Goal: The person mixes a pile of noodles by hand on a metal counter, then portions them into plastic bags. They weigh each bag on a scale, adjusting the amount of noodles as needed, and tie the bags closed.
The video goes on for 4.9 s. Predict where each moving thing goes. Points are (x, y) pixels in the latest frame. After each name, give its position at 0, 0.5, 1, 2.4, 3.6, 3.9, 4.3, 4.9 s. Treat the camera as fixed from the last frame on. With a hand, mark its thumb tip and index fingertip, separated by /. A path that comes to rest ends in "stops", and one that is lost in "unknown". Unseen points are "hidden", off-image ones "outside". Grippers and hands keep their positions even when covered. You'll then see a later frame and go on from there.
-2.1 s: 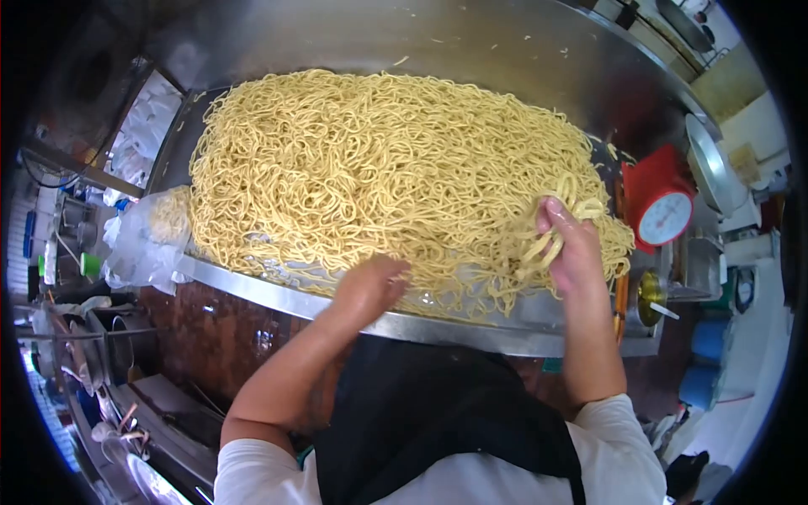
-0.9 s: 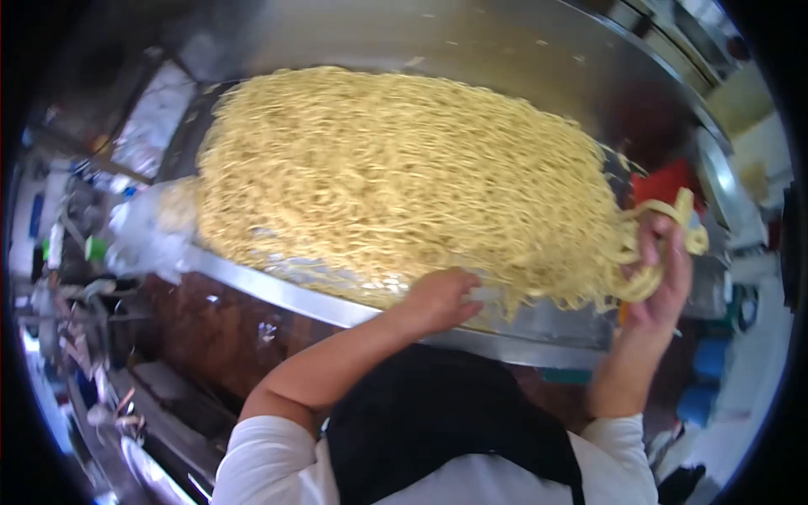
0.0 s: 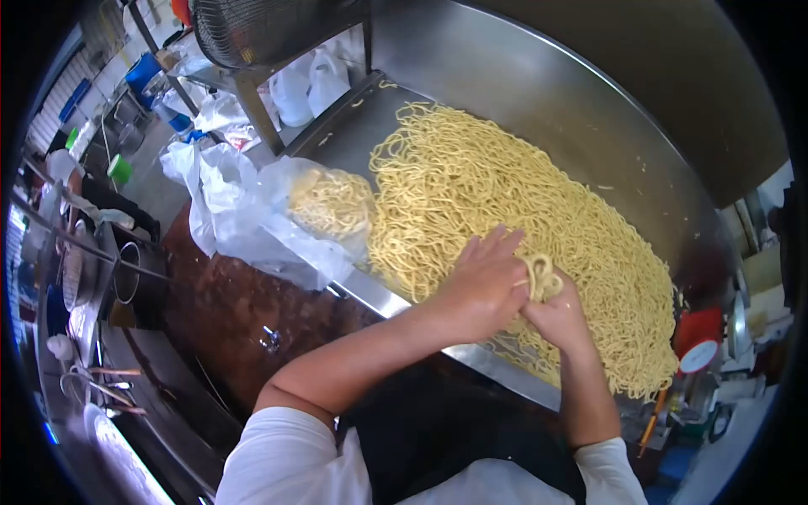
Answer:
clear plastic bag of noodles: (316, 212) (304, 206) (290, 177) (307, 178) (301, 206) (310, 198) (320, 196) (329, 204)
handful of yellow noodles: (540, 278) (330, 222) (304, 183) (302, 180) hidden hidden hidden hidden
few long noodle strands: hidden hidden hidden hidden (524, 214) (614, 129) (643, 72) (692, 116)
left hand: (526, 293)/(525, 271) (238, 208)/(239, 212) (226, 125)/(235, 113) (240, 121)/(262, 109) (208, 172)/(213, 178) (256, 138)/(268, 131) (317, 137)/(305, 104) (605, 236)/(597, 235)
right hand: (511, 295)/(515, 279) (303, 224)/(311, 225) (311, 185)/(325, 174) (294, 178)/(293, 174) (522, 211)/(525, 213) (629, 99)/(616, 110) (697, 22)/(678, 26) unknown

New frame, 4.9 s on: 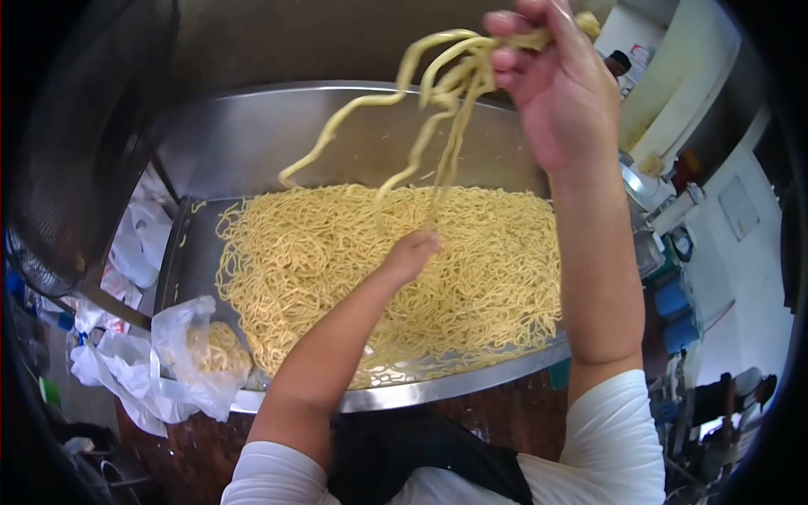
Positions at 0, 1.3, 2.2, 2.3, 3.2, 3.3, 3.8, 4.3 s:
clear plastic bag of noodles: (205, 353) (205, 353) (205, 353) (205, 353) (205, 353) (209, 361) (189, 366) (174, 359)
few long noodle strands: (452, 82) (466, 319) (510, 290) (500, 291) (469, 307) (417, 316) (165, 347) (175, 356)
left hand: (438, 235)/(433, 236) (432, 228)/(416, 246) (329, 245)/(323, 264) (327, 244)/(322, 263) (209, 377)/(169, 342) (201, 373)/(167, 338) (139, 326)/(148, 322) (98, 328)/(112, 315)
right hand: (561, 8)/(526, 15) (462, 333)/(460, 337) (526, 271)/(524, 291) (526, 274)/(526, 290) (473, 283)/(467, 293) (425, 291)/(419, 302) (159, 310)/(168, 331) (179, 364)/(181, 359)

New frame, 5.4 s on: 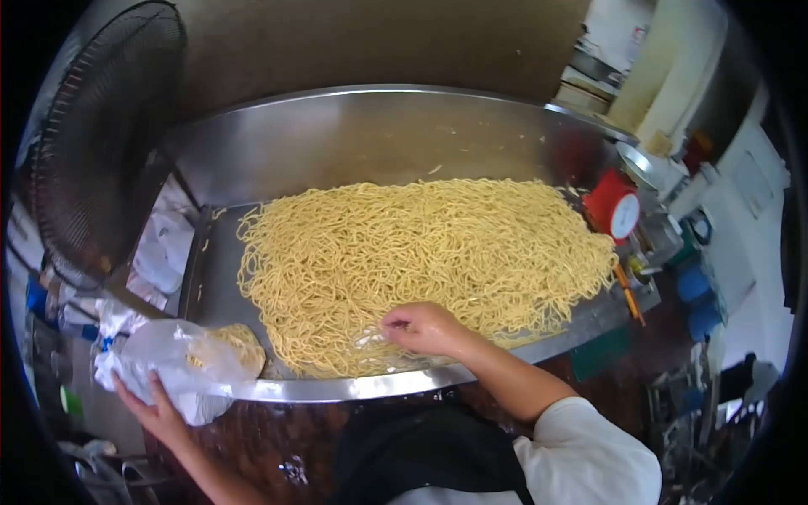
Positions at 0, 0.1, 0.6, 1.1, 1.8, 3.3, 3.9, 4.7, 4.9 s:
left hand: (156, 372)/(122, 362) (196, 384)/(155, 370) (465, 484)/(428, 484) outside unknown
right hand: (387, 333)/(388, 324) (416, 330)/(414, 321) (478, 372)/(473, 371) (532, 481)/(522, 481) (556, 495)/(545, 495) outside outside outside outside

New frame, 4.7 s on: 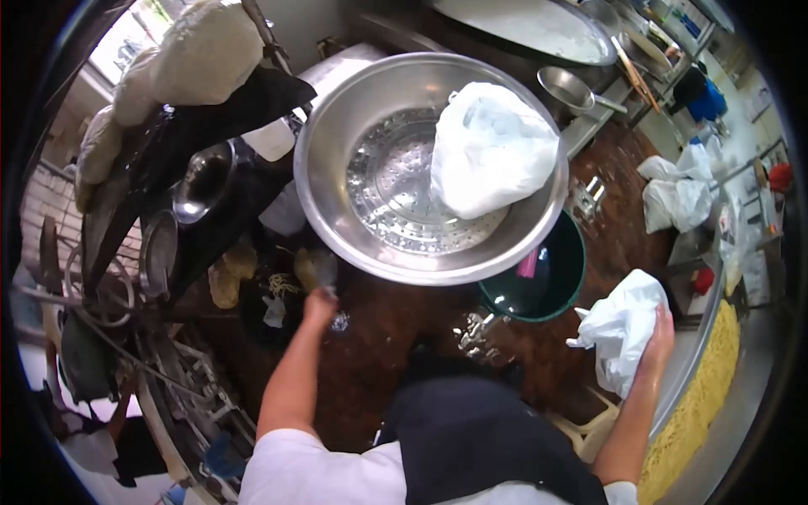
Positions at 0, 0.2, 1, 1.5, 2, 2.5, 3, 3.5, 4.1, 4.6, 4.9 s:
white plastic bag: (622, 328) (618, 339) (605, 336) (605, 381) (662, 393) (700, 380) (724, 361) (725, 385) (718, 387) (718, 380) (720, 373)
left hand: (334, 298)/(330, 288) (289, 275)/(292, 278) (289, 267)/(285, 263) (552, 394)/(579, 352) (649, 390)/(654, 378) (707, 371)/(694, 367) (726, 347)/(716, 350) (734, 362)/(721, 374) (721, 362)/(707, 374) (720, 364)/(704, 365) (730, 349)/(723, 356)
right hand: (664, 305)/(657, 299) (660, 314)/(659, 309) (652, 317)/(646, 314) (642, 359)/(639, 352) (681, 391)/(676, 385) (711, 386)/(706, 382) (737, 375)/(732, 370) (741, 386)/(737, 383) (734, 388)/(730, 388) (735, 379)/(730, 380) (734, 377)/(731, 379)

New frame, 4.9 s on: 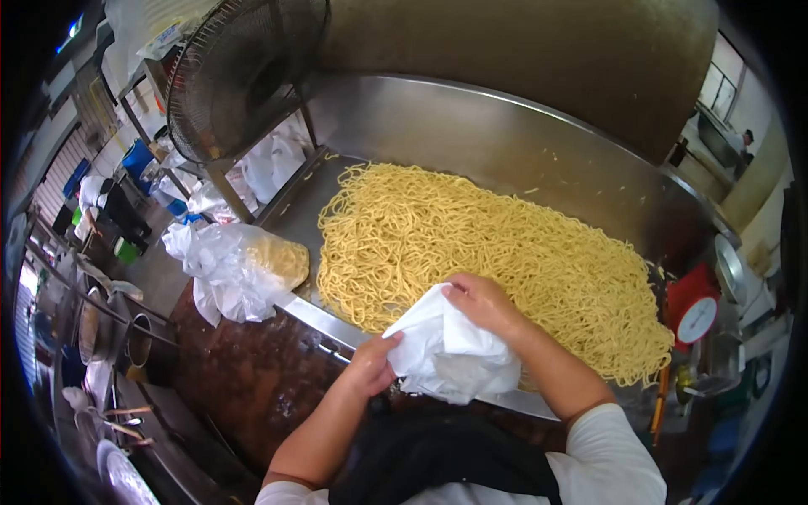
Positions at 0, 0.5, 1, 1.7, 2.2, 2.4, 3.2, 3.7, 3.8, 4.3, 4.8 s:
white plastic bag: (451, 351) (527, 353) (521, 356) (413, 307) (398, 337) (414, 322) (452, 311) (429, 297) (421, 301) (463, 267) (402, 300)
large bunch of yellow noodles: hidden hidden hidden hidden hidden (366, 242) (366, 242) (389, 205) (396, 204) (409, 139) (415, 226)
left hand: (402, 332)/(414, 324) (440, 283)/(499, 295) (432, 289)/(482, 292) (360, 291)/(372, 291) (382, 277)/(393, 279) (364, 317)/(370, 305) (384, 297)/(404, 310) (365, 282)/(385, 292) (361, 275)/(382, 283) (392, 251)/(412, 257) (377, 211)/(384, 208)
right hand: (450, 288)/(452, 285) (449, 309)/(464, 273) (451, 287)/(458, 268) (445, 282)/(443, 285) (446, 291)/(451, 273) (486, 257)/(487, 248) (363, 261)/(357, 238) (393, 216)/(408, 193) (399, 208)/(414, 194) (415, 84)/(420, 86) (386, 265)/(389, 250)

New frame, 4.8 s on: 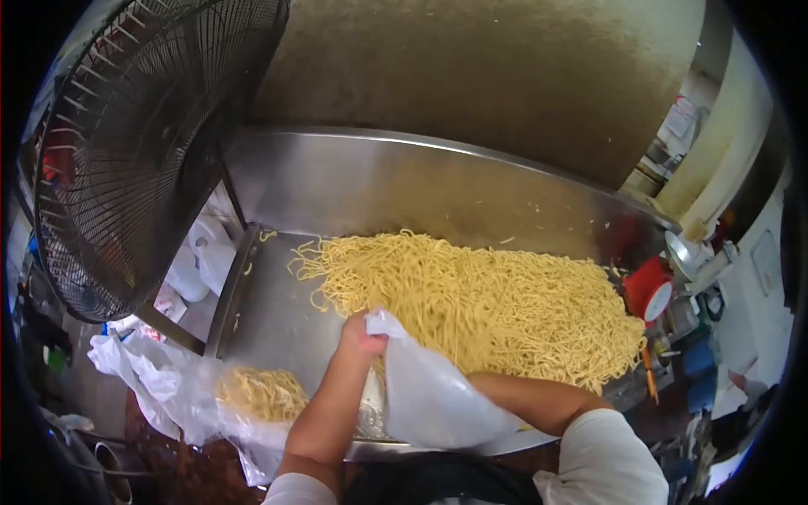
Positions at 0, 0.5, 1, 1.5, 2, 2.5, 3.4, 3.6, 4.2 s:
white plastic bag: (432, 398) (421, 418) (429, 420) (422, 420) (420, 425) (455, 437) (478, 422) (488, 428) (448, 441)
large bunch of yellow noodles: (442, 331) (390, 328) (445, 355) (406, 364) (418, 357) (450, 385) (496, 346) (468, 365) (443, 381)
left hand: (362, 307)/(372, 303) (344, 367)/(357, 365) (393, 317)/(398, 321) (363, 372)/(368, 376) (356, 337)/(366, 341) (436, 330)/(435, 323) (470, 360)/(467, 328) (445, 398)/(447, 350) (363, 417)/(361, 378)
right hand: (426, 383)/(412, 360) (396, 280)/(389, 257) (431, 424)/(415, 421) (351, 270)/(342, 247) (406, 406)/(390, 394) (443, 369)/(439, 351) (519, 343)/(513, 325) (494, 342)/(490, 328) (517, 309)/(518, 304)

